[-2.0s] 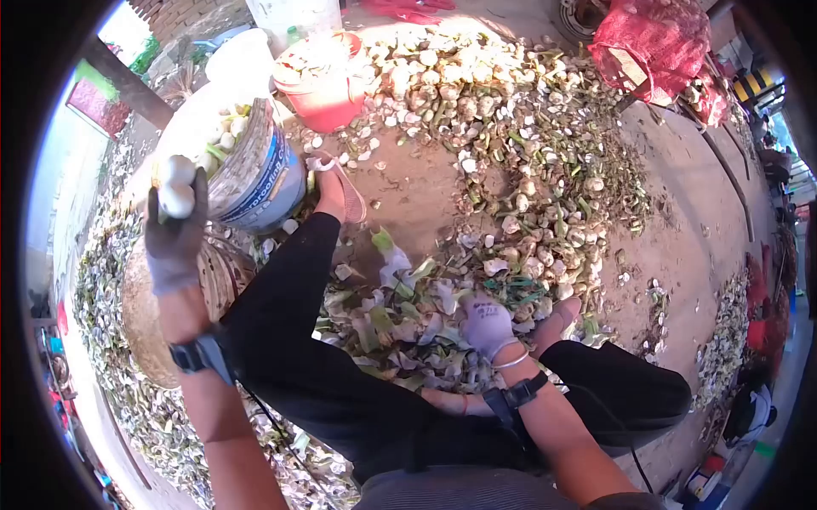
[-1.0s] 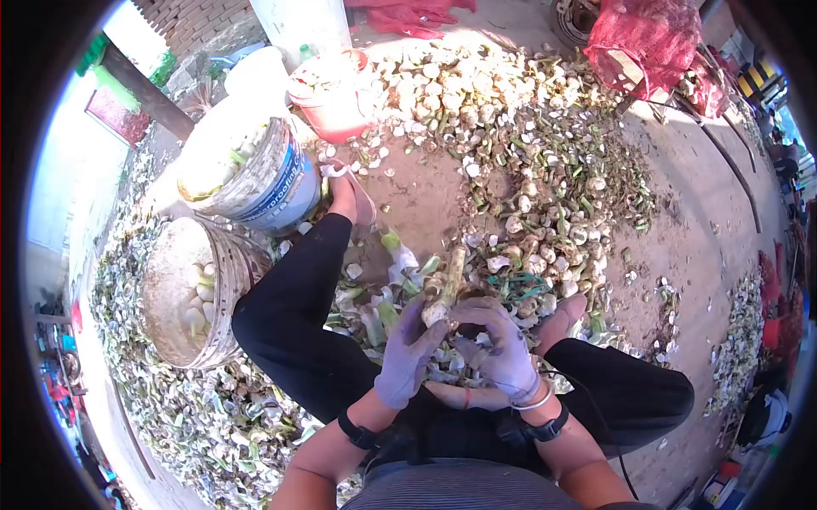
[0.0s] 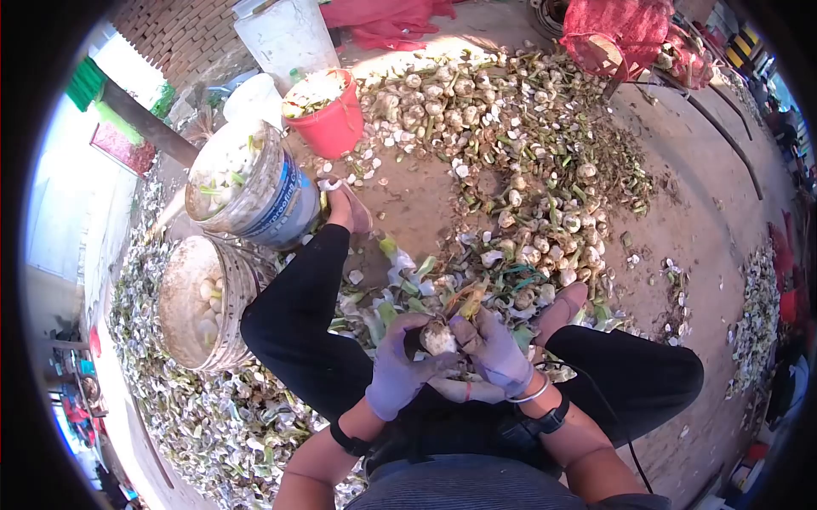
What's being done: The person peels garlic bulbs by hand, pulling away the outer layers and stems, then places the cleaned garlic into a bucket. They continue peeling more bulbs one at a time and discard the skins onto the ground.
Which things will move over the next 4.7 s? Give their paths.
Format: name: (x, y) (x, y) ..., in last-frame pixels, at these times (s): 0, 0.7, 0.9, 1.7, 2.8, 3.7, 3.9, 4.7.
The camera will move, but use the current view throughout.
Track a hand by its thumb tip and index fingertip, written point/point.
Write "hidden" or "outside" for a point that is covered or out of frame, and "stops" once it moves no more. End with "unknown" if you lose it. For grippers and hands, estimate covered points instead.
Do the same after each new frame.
garlic bulb with stem: (438, 338) (426, 316) (419, 321) (371, 290) (417, 309) (422, 337) (418, 327) (421, 316)
left hand: (454, 365)/(428, 322) (431, 329)/(416, 298) (421, 326)/(426, 317) (376, 281)/(390, 261) (440, 308)/(424, 275) (424, 305)/(445, 300) (429, 304)/(433, 291) (429, 290)/(430, 276)
right hand: (457, 318)/(449, 308) (449, 325)/(444, 318) (451, 330)/(441, 325) (507, 335)/(493, 348) (445, 267)/(438, 273) (494, 305)/(476, 292) (470, 297)/(470, 275) (446, 295)/(447, 286)

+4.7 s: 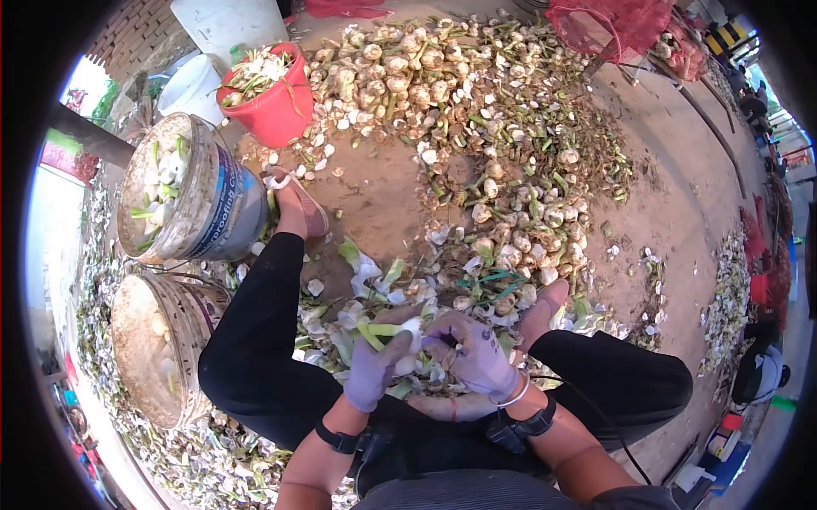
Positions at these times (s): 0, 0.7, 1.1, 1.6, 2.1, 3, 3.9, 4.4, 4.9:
garlic bulb with stem: (403, 365) (401, 362) (424, 392) (413, 414) (408, 408) (389, 463) (337, 427) (157, 322) hidden
garlic bulb with stem: (408, 334) (402, 336) hidden hidden hidden (416, 446) (226, 372) (170, 331) hidden
large garlic bulb with thick green stem: hidden (461, 258) (446, 367) (435, 393) (429, 387) (427, 421) (341, 394) (158, 351) hidden
left hand: (411, 338)/(408, 311) (414, 328)/(407, 308) (447, 377)/(435, 342) (450, 409)/(428, 363) (454, 410)/(425, 365) (412, 435)/(421, 392) (317, 399)/(321, 368) (175, 320)/(156, 315) (254, 277)/(285, 243)
right hand: (431, 341)/(433, 329) (481, 256)/(481, 248) (471, 340)/(454, 332) (462, 389)/(450, 368) (459, 379)/(448, 356) (504, 397)/(462, 384) (370, 412)/(370, 394) (416, 364)/(426, 350) (511, 266)/(515, 257)

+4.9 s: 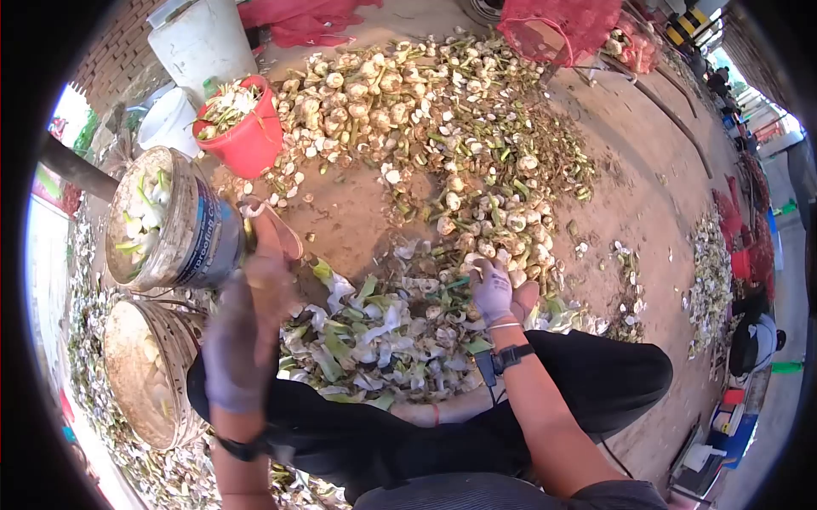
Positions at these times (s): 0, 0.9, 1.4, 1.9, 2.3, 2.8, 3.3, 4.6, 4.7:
small garlic bulb with stem: (474, 264) (454, 375) (442, 377) (443, 378) (422, 369) (411, 374) (386, 382) (360, 394) (362, 395)
left hand: (234, 286)/(259, 258) (457, 386)/(444, 361) (448, 390)/(432, 367) (444, 387)/(432, 364) (391, 371)/(402, 353) (393, 375)/(390, 356) (398, 394)/(378, 360) (350, 382)/(373, 361) (356, 387)/(380, 367)
right hand: (475, 272)/(479, 262) (471, 354)/(446, 347) (457, 371)/(444, 361) (460, 369)/(452, 356) (439, 368)/(436, 374) (427, 372)/(431, 362) (412, 397)/(417, 388) (357, 395)/(358, 376) (364, 390)/(364, 371)

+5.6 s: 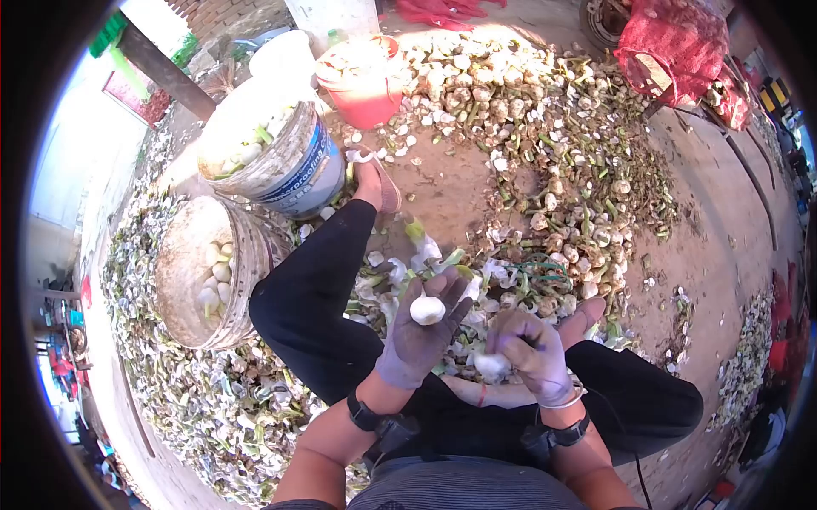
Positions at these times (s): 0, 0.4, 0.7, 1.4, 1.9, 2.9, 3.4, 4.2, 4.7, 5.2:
small garlic bulb with stem: (428, 310) (244, 323) (263, 338) (356, 322) (431, 345) (465, 432) (469, 461) (531, 428) (508, 429) (474, 396)
garlic bulb with pale stem: hidden hidden hidden hidden hidden (508, 418) (520, 441) (573, 403) (549, 417) (509, 365)
heap of garlic skins: (415, 287) (430, 302) (405, 293) (402, 283) (415, 280) hidden hidden hidden hidden hidden
left hand: (413, 280)/(439, 280) (213, 311)/(236, 324) (256, 324)/(238, 299) (326, 299)/(347, 282) (434, 323)/(444, 310) (517, 437)/(514, 401) (528, 472)/(527, 424) (571, 424)/(585, 384) (551, 428)/(556, 390) (507, 391)/(521, 348)
right hand: (500, 352)/(497, 351) (469, 323)/(483, 309) (389, 343)/(389, 337) (392, 341)/(389, 331) (500, 291)/(515, 292) (531, 433)/(528, 401) (533, 459)/(541, 435) (585, 408)/(592, 387) (566, 448)/(582, 425) (567, 364)/(574, 346)

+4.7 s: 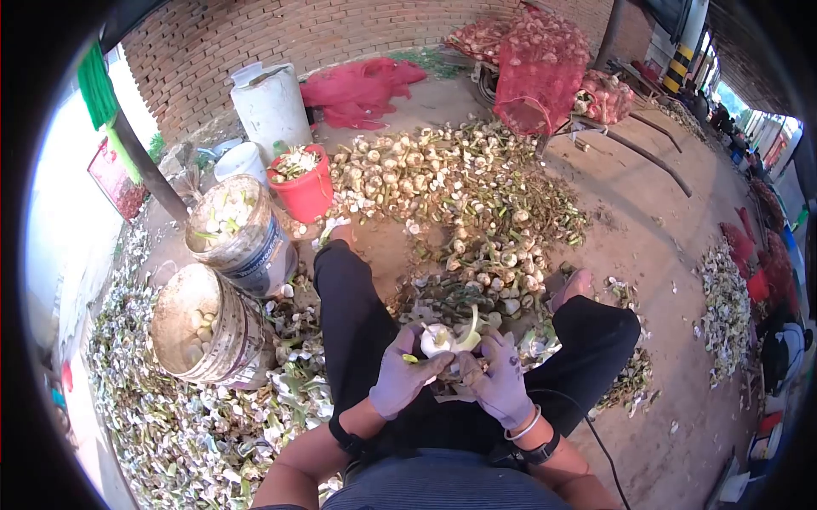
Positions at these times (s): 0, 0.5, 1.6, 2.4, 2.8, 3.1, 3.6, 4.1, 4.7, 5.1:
small garlic bulb with stem: (411, 360) (383, 345) (409, 318) (422, 337) (430, 348) (425, 344) (416, 338) (427, 346) (299, 322) (204, 265)
garlic bulb with pale stem: (437, 340) (403, 318) (421, 307) (433, 324) (439, 333) (437, 332) (433, 331) (435, 333) (310, 307) hidden
large garlic bulb with green stem: hidden hidden hidden (454, 312) (464, 329) (457, 316) (453, 319) (455, 314) (298, 280) hidden
left hand: (441, 348)/(441, 326) (401, 331)/(412, 310) (401, 287)/(410, 299) (448, 325)/(457, 295) (447, 316)/(447, 308) (451, 331)/(454, 299) (453, 319)/(459, 316) (446, 311)/(452, 316) (288, 289)/(298, 281) (185, 246)/(202, 237)
right hand: (461, 363)/(469, 343) (462, 325)/(463, 310) (489, 323)/(489, 321) (471, 295)/(458, 304) (486, 319)/(479, 317) (477, 310)/(472, 317) (472, 329)/(463, 324) (490, 309)/(473, 301) (482, 321)/(483, 317) (483, 278)/(482, 270)

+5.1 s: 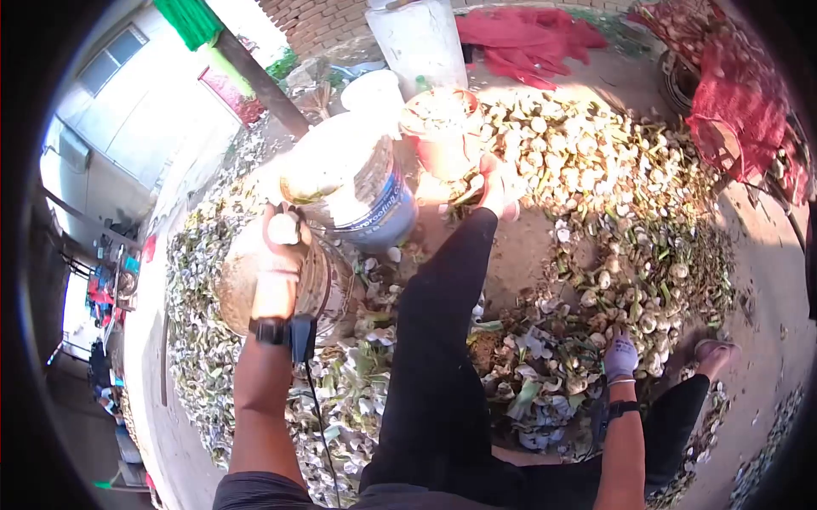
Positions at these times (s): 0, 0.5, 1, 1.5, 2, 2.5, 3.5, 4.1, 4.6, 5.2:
garlic bulb with thin stem: hidden hidden (586, 400) (582, 428) (581, 420) (579, 422) (450, 128) hidden hidden hidden
garlic bulb with stem: hidden hidden hidden hidden hidden hidden hidden (636, 323) (592, 359) (584, 419)
left hand: (262, 203)/(286, 196) (524, 314)/(529, 301) (582, 415)/(594, 380) (576, 442)/(593, 414) (588, 436)/(589, 406) (580, 444)/(588, 401) (447, 138)/(459, 141) (555, 352)/(567, 356) (584, 385)/(587, 355) (570, 426)/(589, 406)
right hand: (613, 340)/(616, 328) (608, 342)/(618, 327) (612, 408)/(607, 395) (609, 420)/(595, 408) (602, 426)/(594, 418) (588, 442)/(589, 424) (566, 408)/(577, 400) (631, 324)/(638, 320) (613, 347)/(601, 353) (602, 417)/(589, 409)

